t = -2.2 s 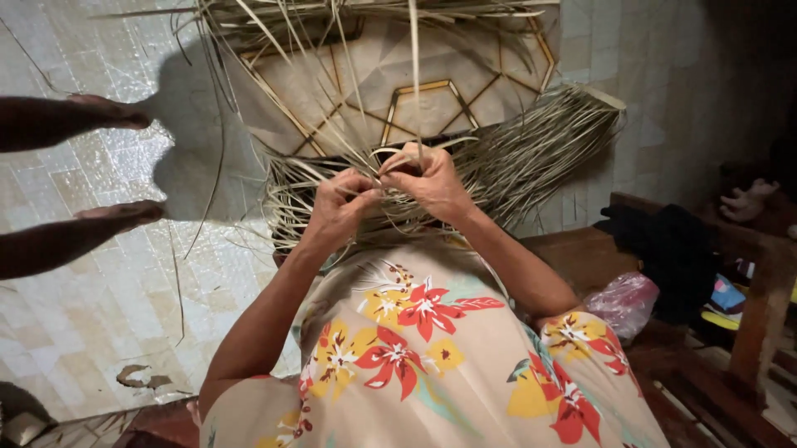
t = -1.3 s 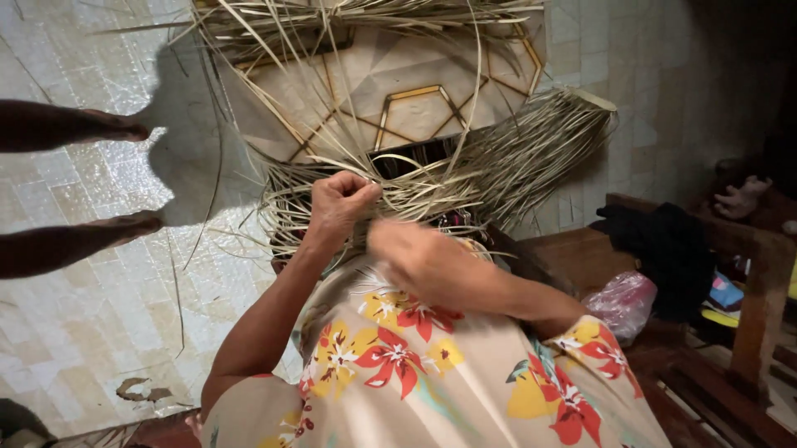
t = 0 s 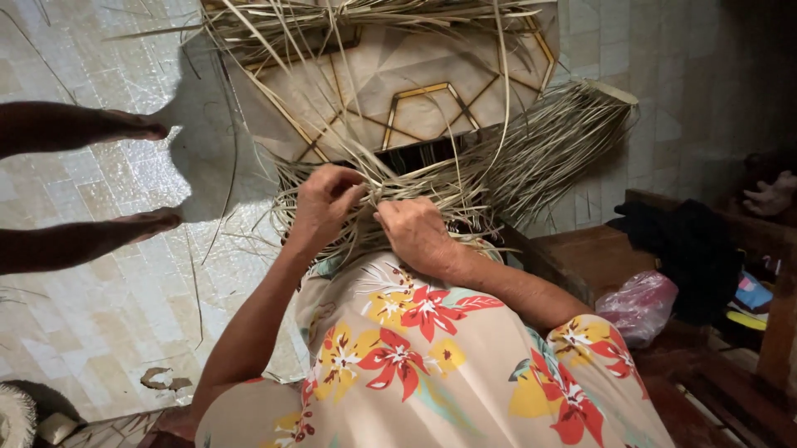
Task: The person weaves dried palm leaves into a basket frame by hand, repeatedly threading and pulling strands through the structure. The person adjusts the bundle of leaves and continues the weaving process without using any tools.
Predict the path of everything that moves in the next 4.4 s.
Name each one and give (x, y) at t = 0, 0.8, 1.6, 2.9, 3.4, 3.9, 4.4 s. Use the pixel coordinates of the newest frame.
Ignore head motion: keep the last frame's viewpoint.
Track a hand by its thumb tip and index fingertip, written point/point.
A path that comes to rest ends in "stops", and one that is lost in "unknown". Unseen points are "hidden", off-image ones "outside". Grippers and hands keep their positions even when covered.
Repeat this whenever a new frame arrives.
left hand: (367, 188)/(363, 180) (385, 188)/(370, 173) (372, 175)/(373, 193) (365, 198)/(367, 194) (360, 195)/(371, 187) (369, 197)/(371, 190) (368, 188)/(373, 195)
right hand: (379, 221)/(386, 222) (385, 172)/(376, 171) (381, 204)/(399, 216) (380, 197)/(377, 196) (365, 181)/(364, 175) (362, 184)/(363, 178) (391, 193)/(383, 188)

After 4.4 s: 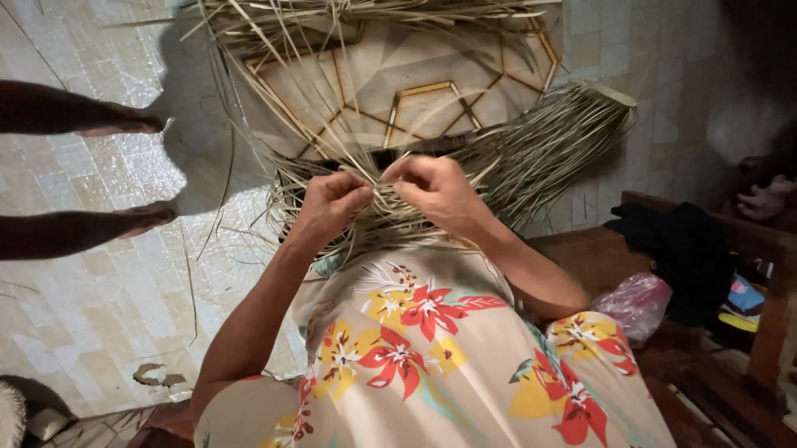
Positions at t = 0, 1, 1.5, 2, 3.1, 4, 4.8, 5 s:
partly woven palm leaf piece with long loose strands: (380, 197) (367, 188) (385, 201) (382, 197) (378, 199) (376, 196) (340, 205) (319, 206)
left hand: (370, 186)/(376, 192) (371, 183)/(375, 193) (380, 196)/(379, 203) (384, 199)/(386, 201) (364, 186)/(373, 194) (374, 190)/(370, 183) (322, 197)/(325, 199) (285, 198)/(288, 200)
right hand: (395, 191)/(386, 186) (375, 219)/(365, 206) (399, 194)/(390, 200) (380, 199)/(378, 194) (381, 221)/(386, 211) (374, 213)/(375, 205) (367, 208)/(399, 210) (371, 220)/(377, 207)

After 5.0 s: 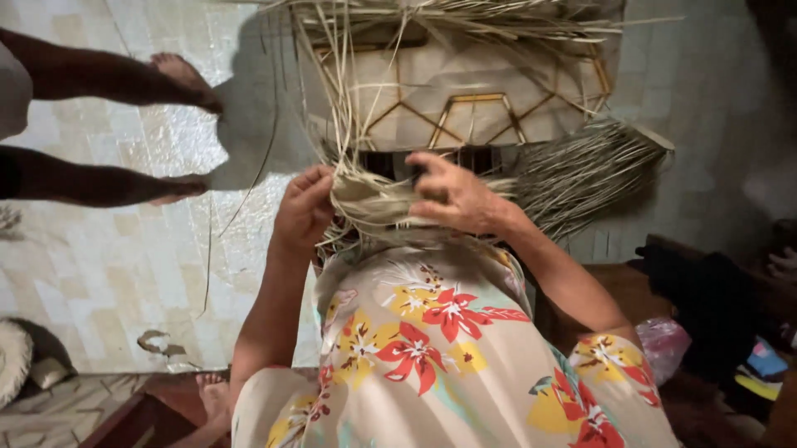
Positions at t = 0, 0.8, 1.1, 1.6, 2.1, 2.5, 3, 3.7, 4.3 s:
partly woven palm leaf piece with long loose strands: (361, 194) (330, 181) (326, 176) (339, 223) (397, 218) (417, 163) (416, 156) (463, 151) (464, 145)
left hand: (331, 180)/(333, 183) (289, 149)/(305, 145) (252, 166)/(265, 184) (245, 166)/(329, 143) (427, 128)/(421, 125) outside (386, 136)/(393, 132) (457, 170)/(458, 160) (452, 158)/(447, 162)
right hand: (413, 212)/(419, 201) (399, 225)/(392, 200) (410, 208)/(411, 200) (426, 243)/(420, 246) (452, 253)/(451, 249) (491, 193)/(483, 184) (492, 196)/(471, 183) (467, 176)/(475, 149) (476, 177)/(479, 171)

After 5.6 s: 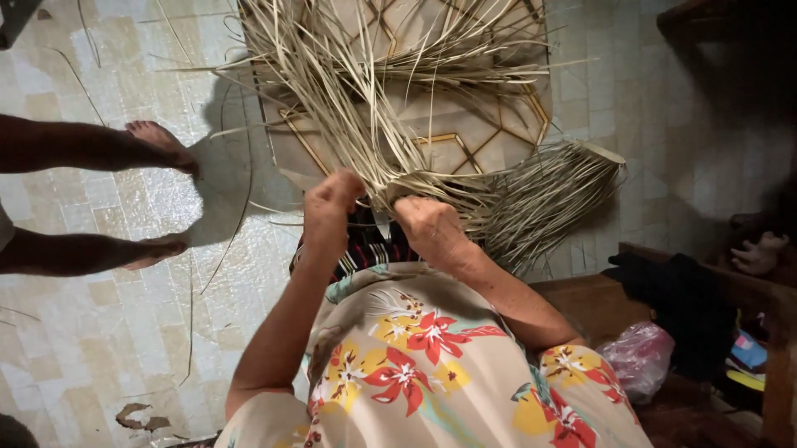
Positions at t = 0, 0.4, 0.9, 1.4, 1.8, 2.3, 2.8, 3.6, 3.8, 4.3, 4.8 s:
partly woven palm leaf piece with long loose strands: (386, 187) (385, 186) (383, 187) (383, 189) (384, 190) (387, 193) (395, 193) (411, 200) (413, 195) stops
left hand: (355, 170)/(364, 194) (376, 185)/(371, 191) (365, 182)/(363, 188) (370, 183)/(370, 190) (370, 185)/(370, 192) (381, 194)/(377, 198) (394, 196)/(391, 209) (418, 209)/(405, 224) (404, 210)/(398, 220) (411, 203)/(405, 212) (409, 224)/(409, 226)
right hand: (398, 209)/(403, 221) (394, 213)/(399, 220) (392, 213)/(398, 221) (394, 206)/(396, 209) (391, 209)/(393, 206) (402, 203)/(396, 208) (400, 219)/(402, 219) (437, 173)/(427, 169) (429, 138)/(446, 88) (402, 226)/(416, 232) (407, 225)/(417, 232)

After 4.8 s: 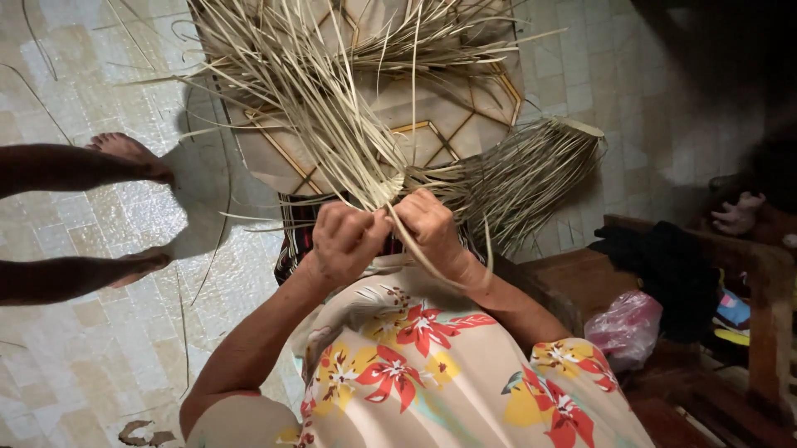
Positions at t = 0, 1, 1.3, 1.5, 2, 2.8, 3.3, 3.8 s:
left hand: (385, 218)/(384, 220) (353, 188)/(367, 175) (374, 200)/(385, 194) (376, 199)/(384, 192) (389, 208)/(386, 204) (388, 205)/(382, 203) (369, 197)/(365, 207) (371, 211)/(370, 206)

